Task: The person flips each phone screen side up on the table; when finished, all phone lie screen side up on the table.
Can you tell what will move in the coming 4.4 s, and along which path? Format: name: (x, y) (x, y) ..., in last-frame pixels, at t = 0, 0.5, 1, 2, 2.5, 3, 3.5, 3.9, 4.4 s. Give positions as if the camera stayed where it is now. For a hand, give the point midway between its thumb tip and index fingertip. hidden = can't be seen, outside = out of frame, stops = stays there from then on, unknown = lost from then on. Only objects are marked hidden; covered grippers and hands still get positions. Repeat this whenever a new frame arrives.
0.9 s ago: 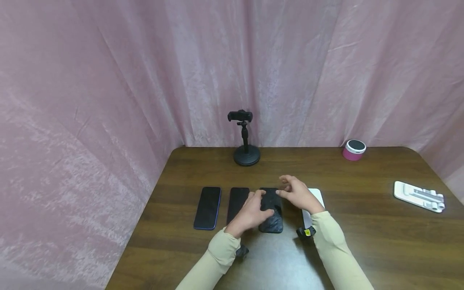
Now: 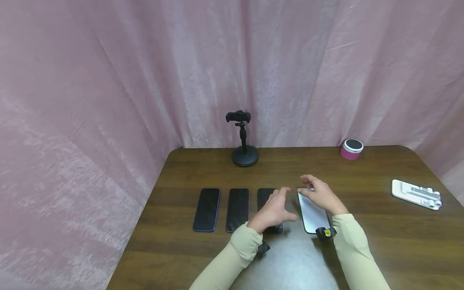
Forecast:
light blue smartphone: (313, 210) (313, 210) (313, 210) (313, 210) (313, 210) (313, 210) (312, 208) (310, 206) (305, 206)
left hand: (291, 203) (302, 207) (307, 215) (308, 221) (307, 219) (306, 219) (305, 216) (311, 211) (307, 201)
right hand: (296, 183) (306, 184) (310, 189) (307, 192) (305, 192) (308, 191) (307, 190) (306, 189) (303, 187)

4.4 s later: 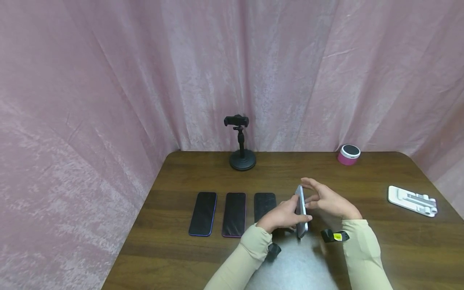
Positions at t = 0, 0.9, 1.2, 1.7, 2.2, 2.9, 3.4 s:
left hand: (304, 206) (295, 207) (289, 207) (287, 210) (288, 211) (292, 213) (294, 213)
right hand: (300, 192) (290, 196) (287, 197) (289, 201) (291, 203) (295, 202) (297, 202)

